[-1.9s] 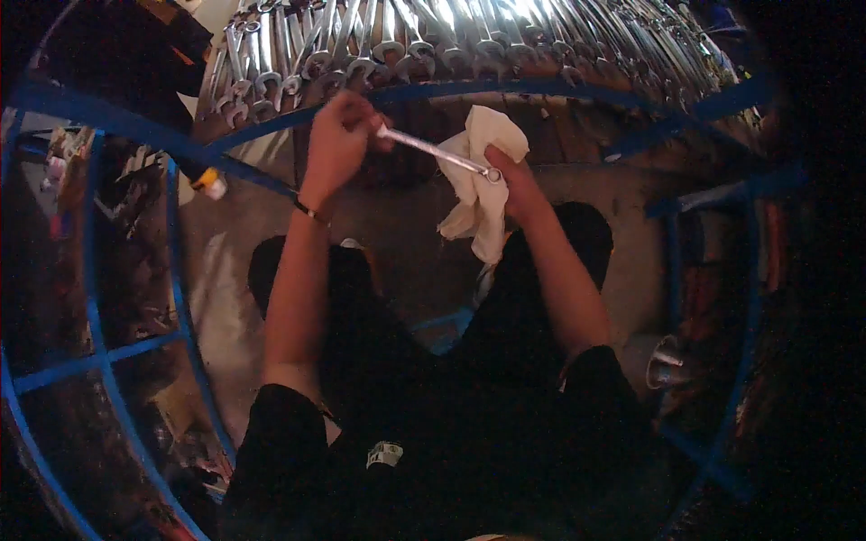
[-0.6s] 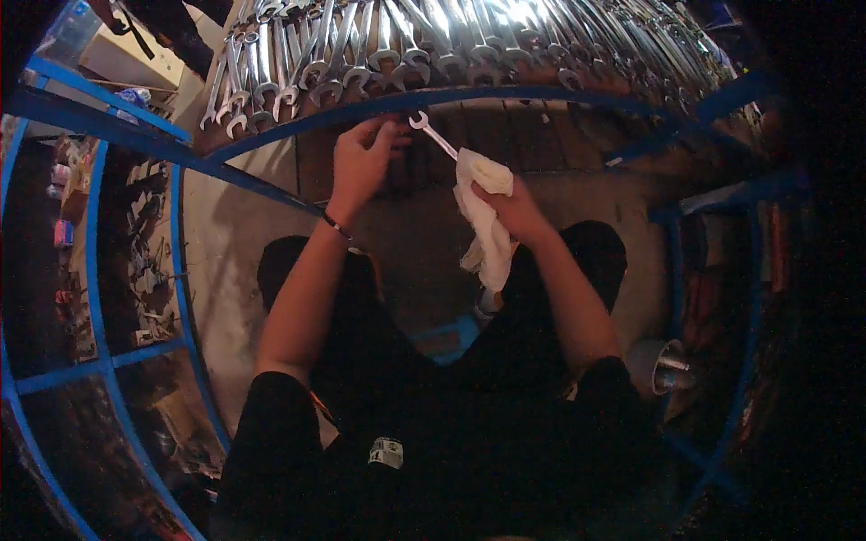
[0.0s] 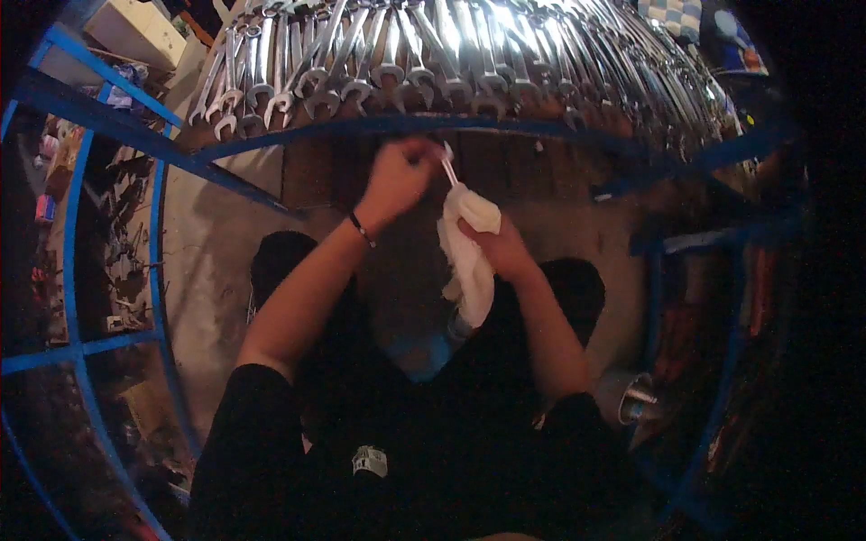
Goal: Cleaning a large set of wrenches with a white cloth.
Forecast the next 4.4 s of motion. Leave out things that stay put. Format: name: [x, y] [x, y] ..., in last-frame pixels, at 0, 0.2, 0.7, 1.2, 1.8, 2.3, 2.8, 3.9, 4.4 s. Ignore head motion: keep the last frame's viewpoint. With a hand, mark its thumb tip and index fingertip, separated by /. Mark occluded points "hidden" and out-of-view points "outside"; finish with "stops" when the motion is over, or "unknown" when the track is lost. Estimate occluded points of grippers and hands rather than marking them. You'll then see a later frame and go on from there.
white cloth: [468, 246] [476, 246] [469, 250] [487, 219] [482, 217] [506, 221] [494, 217] [482, 189] [534, 210]
small shiny combination wrench: [456, 187] [467, 191] [453, 194] hidden hidden [480, 220] [473, 217] [459, 196] [513, 208]
left hand: [443, 153]/[442, 154] [460, 184]/[456, 183] [434, 173]/[432, 173] [437, 196]/[431, 191] [474, 244]/[476, 216] [476, 225]/[469, 230] [471, 222]/[461, 227] [451, 208]/[454, 230] [499, 224]/[495, 243]
right hand: [459, 225]/[460, 211] [466, 220]/[465, 205] [459, 236]/[458, 215] [499, 187]/[498, 181] [499, 190]/[498, 181] [533, 194]/[532, 188] [514, 190]/[511, 182] [489, 162]/[494, 151] [538, 190]/[542, 184]

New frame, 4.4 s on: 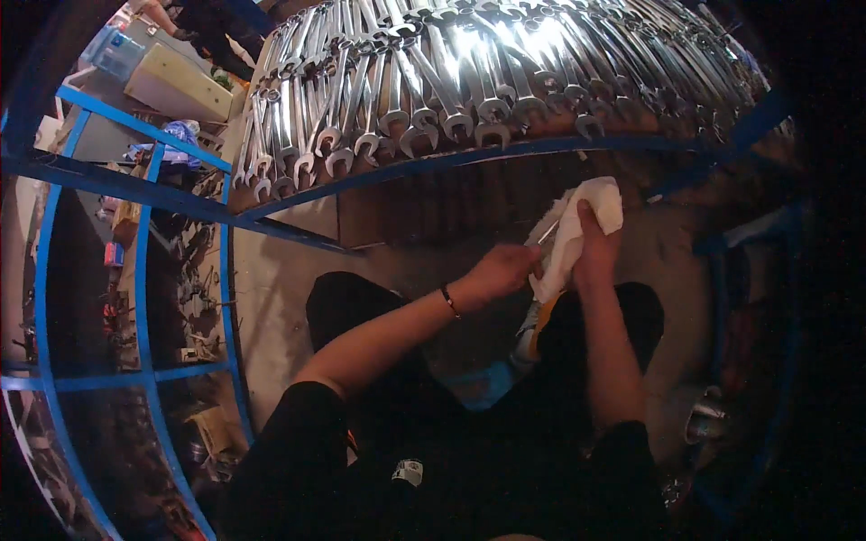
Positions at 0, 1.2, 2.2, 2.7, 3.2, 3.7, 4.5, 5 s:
white cloth: [574, 230] [490, 219] [539, 232] [517, 220] [502, 233] [526, 240] [528, 238] [506, 251]
small shiny combination wrench: [551, 231] [462, 239] [513, 244] hidden hidden hidden hidden hidden
left hand: [536, 251]/[536, 270] [450, 256]/[451, 267] [507, 252]/[507, 258] [481, 253]/[487, 252] [481, 263]/[486, 262] [510, 279]/[514, 264] [487, 278]/[489, 264] [487, 267]/[491, 257]
right hand: [573, 208]/[579, 200] [494, 194]/[494, 185] [557, 207]/[555, 199] [536, 194]/[534, 187] [521, 206]/[531, 200] [548, 215]/[556, 208] [550, 210]/[542, 205] [547, 218]/[536, 215]

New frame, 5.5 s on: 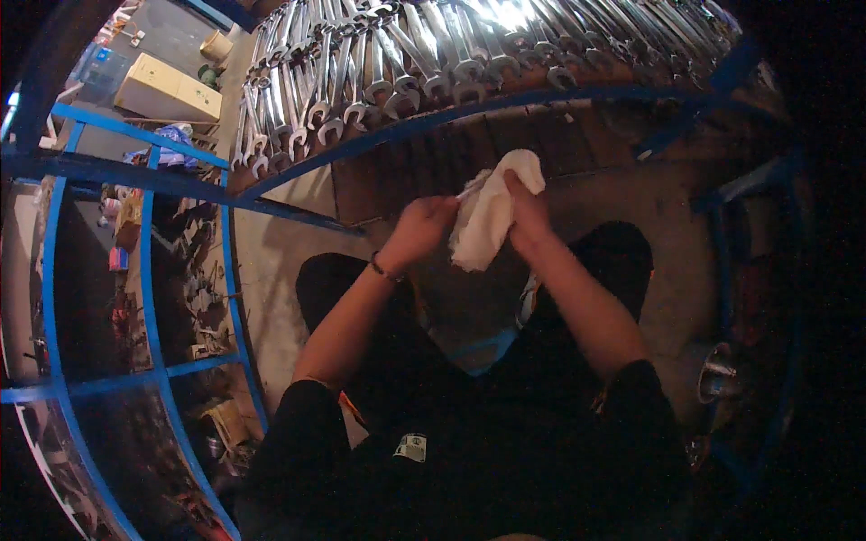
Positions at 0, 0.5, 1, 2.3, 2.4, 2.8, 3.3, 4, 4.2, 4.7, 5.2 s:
white cloth: [491, 208] [517, 208] [489, 212] [512, 190] [510, 184] [513, 175] [524, 162] [535, 156] [535, 152] [495, 164] [493, 178]
small shiny combination wrench: [465, 195] [299, 312] hidden hidden hidden hidden hidden hidden hidden hidden hidden
left hand: [450, 210]/[452, 213] [310, 329]/[320, 335] [362, 346]/[361, 352] unknown
right hand: [510, 172]/[509, 170] [525, 170]/[516, 166] [505, 178]/[505, 172] [533, 156]/[529, 152] [535, 154]/[530, 149] [537, 146]/[537, 145] [549, 137]/[549, 138] [560, 132]/[560, 132] [565, 130]/[569, 130] [520, 134]/[512, 134] [544, 137]/[509, 122]

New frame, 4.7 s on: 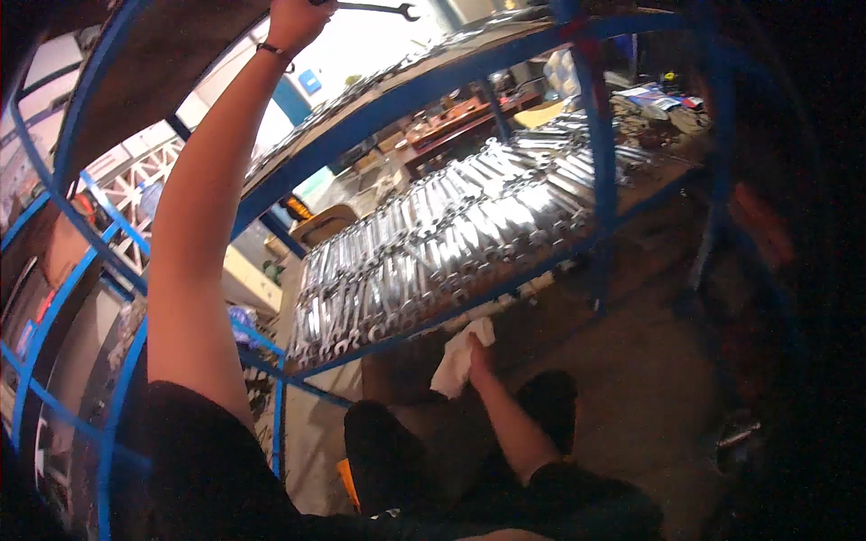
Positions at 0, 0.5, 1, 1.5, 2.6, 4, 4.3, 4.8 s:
white cloth: [459, 357] [432, 368] [456, 372] [469, 372] [453, 386] [470, 383] [456, 392] [448, 392]
large steel wrench: [363, 8] [337, 322] [432, 391] [449, 377] [438, 393] [450, 383] [439, 399] [438, 388]
left hand: outside [308, 347]/[293, 334] [431, 403]/[428, 386] [432, 395]/[442, 396] [425, 393]/[437, 402] [443, 400]/[447, 401] [424, 400]/[438, 403] [443, 406]/[445, 405]
right hand: [471, 333]/[472, 332] [456, 337]/[438, 332] [459, 339]/[443, 338] [469, 338]/[470, 338] [455, 360]/[446, 361] [462, 364]/[461, 364] [456, 367]/[452, 366] [453, 370]/[463, 360]

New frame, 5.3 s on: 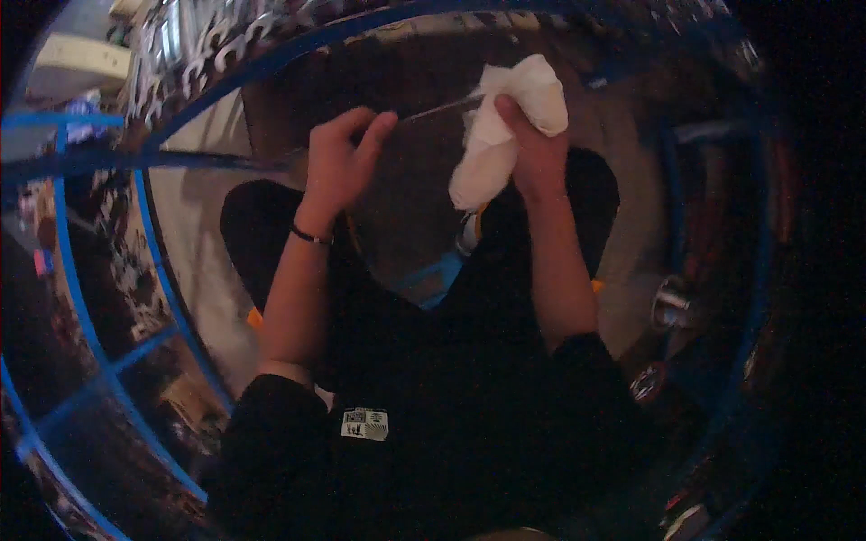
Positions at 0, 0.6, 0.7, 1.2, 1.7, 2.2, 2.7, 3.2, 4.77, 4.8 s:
white cloth: [503, 124] [438, 136] [418, 143] [430, 84] [550, 79] [571, 92] [477, 87] [397, 119] [435, 144] [434, 145]
large steel wrench: [436, 108] hidden hidden hidden hidden hidden [426, 143] [420, 128] [416, 163] [415, 162]
left hand: [395, 119]/[380, 134] [346, 105]/[352, 107] [310, 111]/[320, 117] [401, 138]/[393, 120] [498, 128]/[499, 105] [523, 151]/[533, 129] [399, 183]/[410, 163] [400, 177]/[419, 167] [421, 176]/[417, 168] [419, 175]/[416, 169]
right hand: [499, 103]/[516, 85] [421, 102]/[427, 89] [401, 114]/[407, 95] [415, 85]/[434, 66] [550, 59]/[536, 58] [570, 63]/[561, 64] [467, 63]/[481, 40] [413, 101]/[411, 93] [447, 115]/[445, 100] [443, 116]/[442, 99]

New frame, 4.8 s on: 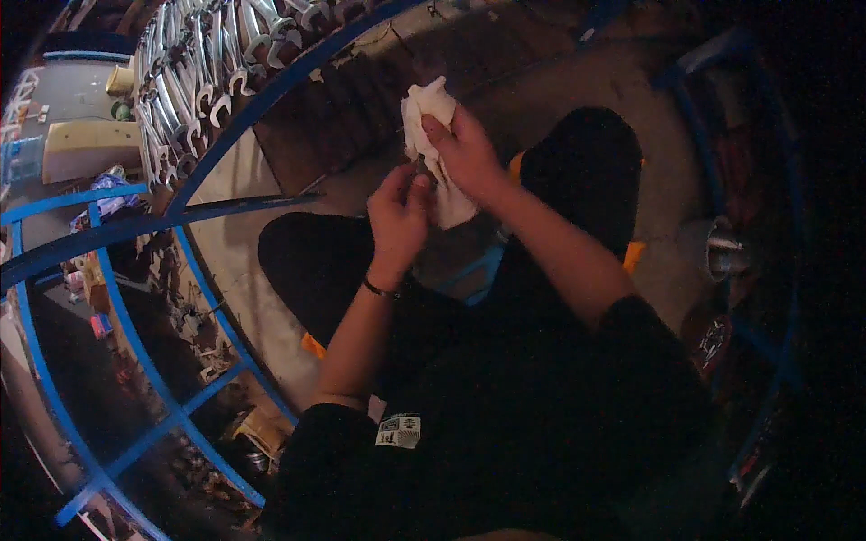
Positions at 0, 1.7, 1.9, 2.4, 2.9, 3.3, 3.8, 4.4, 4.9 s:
white cloth: [433, 142] [419, 136] [416, 125] [408, 137] [402, 143] [406, 142] [384, 142] stops
left hand: [426, 175]/[423, 170] [354, 291]/[356, 294] [357, 278]/[358, 282] [273, 280]/[276, 283] [27, 345]/[28, 333] unknown
right hand: [431, 112]/[427, 96] [464, 105]/[451, 77] [484, 67]/[447, 62] [446, 87]/[427, 81] [434, 78]/[413, 72] [445, 76]/[414, 74] [393, 88]/[384, 87] [410, 79]/[385, 79] [420, 75]/[386, 78]

